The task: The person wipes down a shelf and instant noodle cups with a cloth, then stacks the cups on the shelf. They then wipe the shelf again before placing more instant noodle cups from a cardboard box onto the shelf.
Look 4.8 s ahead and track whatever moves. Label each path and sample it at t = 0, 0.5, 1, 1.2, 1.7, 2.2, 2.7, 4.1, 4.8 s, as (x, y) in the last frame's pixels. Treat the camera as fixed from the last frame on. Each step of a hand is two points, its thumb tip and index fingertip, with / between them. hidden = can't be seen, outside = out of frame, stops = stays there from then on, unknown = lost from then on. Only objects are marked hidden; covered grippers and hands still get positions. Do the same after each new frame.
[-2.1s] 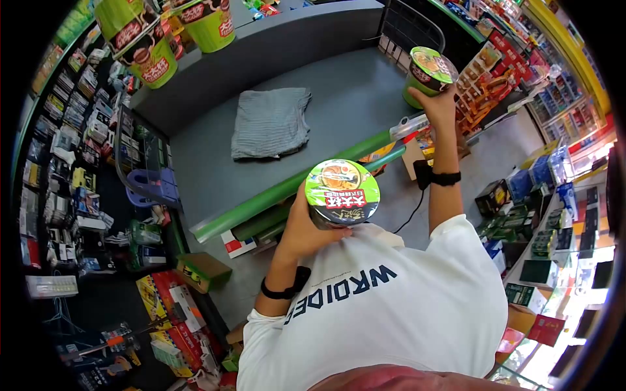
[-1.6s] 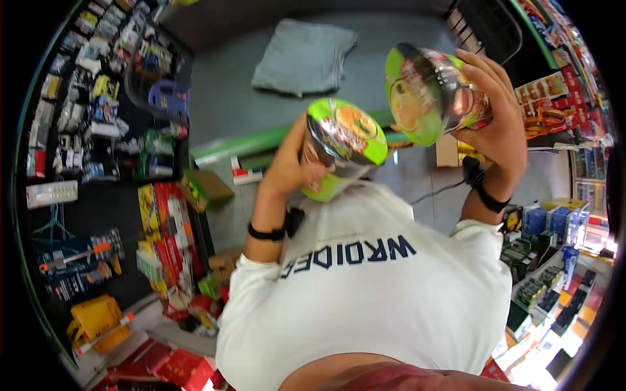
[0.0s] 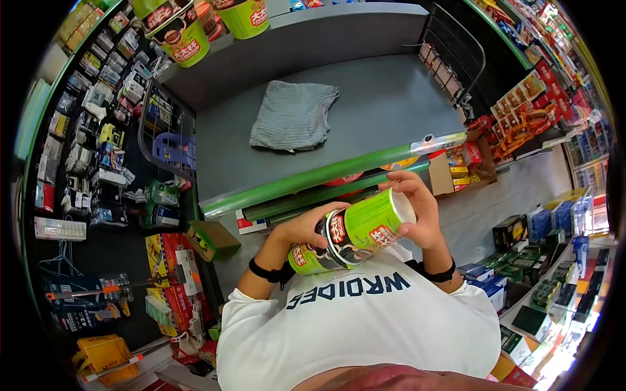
green instant noodle cup with red logo: (317, 251) (317, 251) (355, 152) (335, 102) (264, 74) (196, 126) (195, 119) (202, 117) (202, 117)
green instant noodle cup with red logo: (375, 221) (364, 211) (366, 42) outside outside (183, 101) (171, 91) (165, 85) (165, 85)
gray cloth: (293, 116) (293, 116) (293, 116) (293, 116) (293, 116) (293, 116) (293, 116) (411, 75) (276, 129)
left hand: (327, 247)/(352, 206) (320, 247)/(340, 195) (356, 130)/(312, 53) (337, 58)/(300, 6) (411, 380)/(436, 380) outside outside (254, 176)/(254, 176) (251, 197)/(248, 192)
right hand: (400, 224)/(394, 184) (391, 255)/(370, 198) (368, 143)/(381, 55) (351, 66)/(360, 15) (268, 28)/(275, 12) (177, 115)/(177, 86) (182, 115)/(193, 71) (395, 89)/(391, 68) (301, 170)/(288, 139)

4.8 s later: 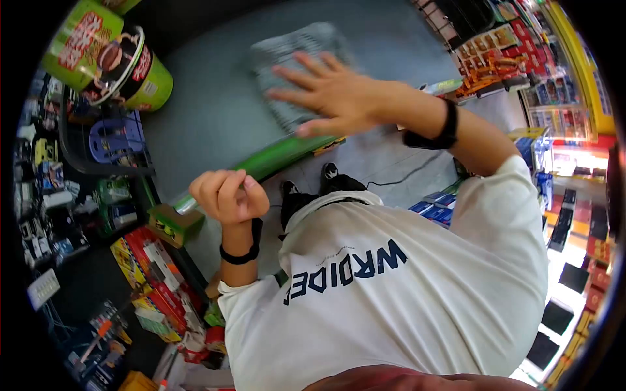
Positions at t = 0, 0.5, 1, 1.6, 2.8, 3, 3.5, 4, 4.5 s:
gray cloth: (301, 73) (244, 89) (431, 49) (364, 53) (234, 75) (351, 15) (322, 89) outside outside
left hand: (244, 176)/(239, 170) (227, 186)/(208, 184) (221, 172)/(213, 171) (222, 177)/(223, 172) (231, 179)/(234, 176) (230, 177)/(233, 175) (234, 167)/(235, 164) (232, 163)/(235, 159) (230, 160)/(229, 154)
right hand: (303, 126)/(276, 88) (260, 136)/(233, 124) (449, 73)/(439, 64) (343, 122)/(334, 84) (255, 118)/(218, 94) (347, 44)/(332, 17) (345, 89)/(325, 78) outside (433, 66)/(418, 45)

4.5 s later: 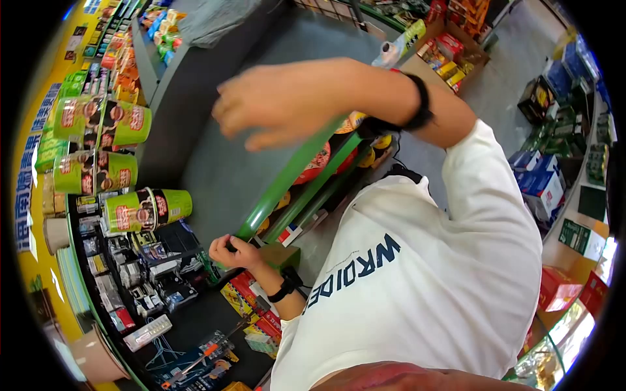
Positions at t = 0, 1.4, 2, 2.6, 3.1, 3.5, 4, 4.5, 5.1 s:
pair of stacked green noodle cups: (103, 121) (103, 121) (104, 124) (114, 160) (162, 231) stops
pair of stacked green noodle cups: (96, 172) (96, 172) (96, 172) (96, 172) (96, 172) (96, 172) (100, 173) (100, 167) (158, 176)
left hand: (230, 236)/(227, 234) (229, 235)/(225, 233) (230, 234)/(227, 234) (230, 234)/(225, 235) (192, 241)/(163, 260) (193, 241)/(163, 264) (182, 228)/(157, 265) (185, 229)/(161, 258) (186, 228)/(161, 256)
right hand: (252, 134)/(239, 121) (369, 76)/(363, 50) (118, 138)/(95, 83) (125, 190)/(104, 131) (186, 251)/(155, 214) (189, 238)/(154, 214) (98, 192)/(81, 157) (101, 185)/(85, 145) (168, 190)/(148, 147)

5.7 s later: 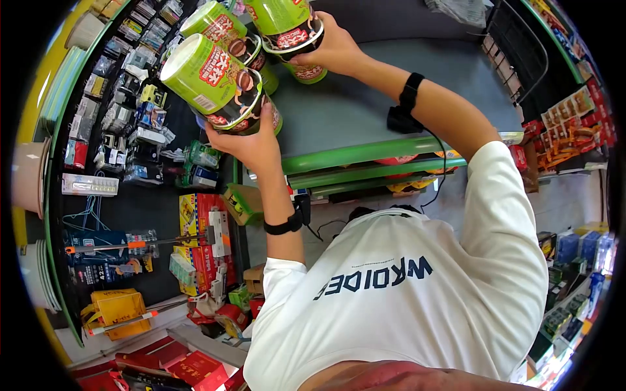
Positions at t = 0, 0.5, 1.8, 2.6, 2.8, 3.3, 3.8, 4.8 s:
pair of stacked green noodle cups: (224, 91) (223, 94) (230, 118) stops
green cardboard noodle box: (243, 203) (243, 203) (243, 203) (243, 203) (243, 203) (244, 203) (240, 210) (264, 193)
green and black noodle cup: hidden hidden hidden hidden hidden (234, 198) (229, 202) (248, 185)
left hand: (266, 104)/(207, 119) (266, 107)/(207, 118) (286, 302)/(289, 304) (234, 290)/(237, 292) (227, 287)/(230, 289) (228, 280)/(227, 278) (221, 276)/(220, 273) (242, 219)/(246, 219)
right hand: (294, 60)/(313, 15) (309, 65)/(323, 29) (361, 250)/(352, 234) (242, 253)/(251, 246) (241, 233)/(250, 230) (241, 204)/(249, 203) (238, 212)/(243, 212) (272, 192)/(284, 191)

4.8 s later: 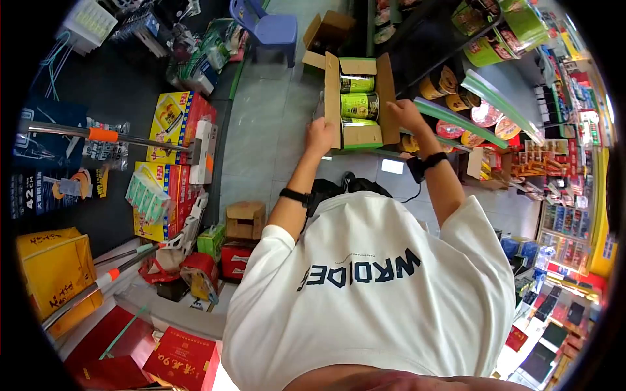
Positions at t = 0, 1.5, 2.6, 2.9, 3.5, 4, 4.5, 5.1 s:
green cardboard noodle box: (359, 102) (348, 128) (351, 143) (357, 132) (358, 148) (339, 133) (341, 133) (349, 132)
green and black noodle cup: (357, 84) (365, 98) (387, 136) (394, 133) (386, 147) (417, 131) (516, 75) (512, 71)
green and black noodle cup: hidden hidden hidden hidden hidden hidden (384, 129) (405, 124)
left hand: (331, 120)/(329, 122) (339, 138)/(336, 138) (344, 106)/(334, 106) (357, 93)/(347, 93) (356, 107)/(348, 110) (340, 93)/(333, 95) (339, 92)/(332, 95) (345, 92)/(338, 92)
right hand: (387, 102)/(393, 108) (387, 117)/(383, 106) (409, 133)/(409, 135) (417, 131)/(417, 126) (381, 139)/(381, 135) (423, 122)/(411, 116) (508, 82)/(530, 75) (411, 137)/(406, 125)

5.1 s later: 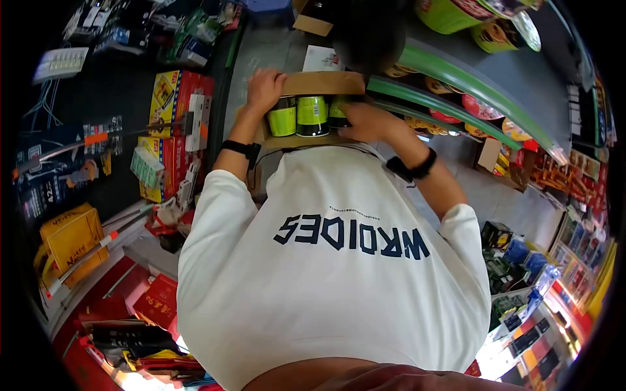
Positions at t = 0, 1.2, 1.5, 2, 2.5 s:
green and black noodle cup: (339, 112) (530, 20) (528, 25) (529, 34) (523, 41)
left hand: (284, 74)/(280, 75) (282, 76)/(277, 78) (279, 78)/(275, 81) (300, 87)/(285, 82) (297, 89)/(291, 86)

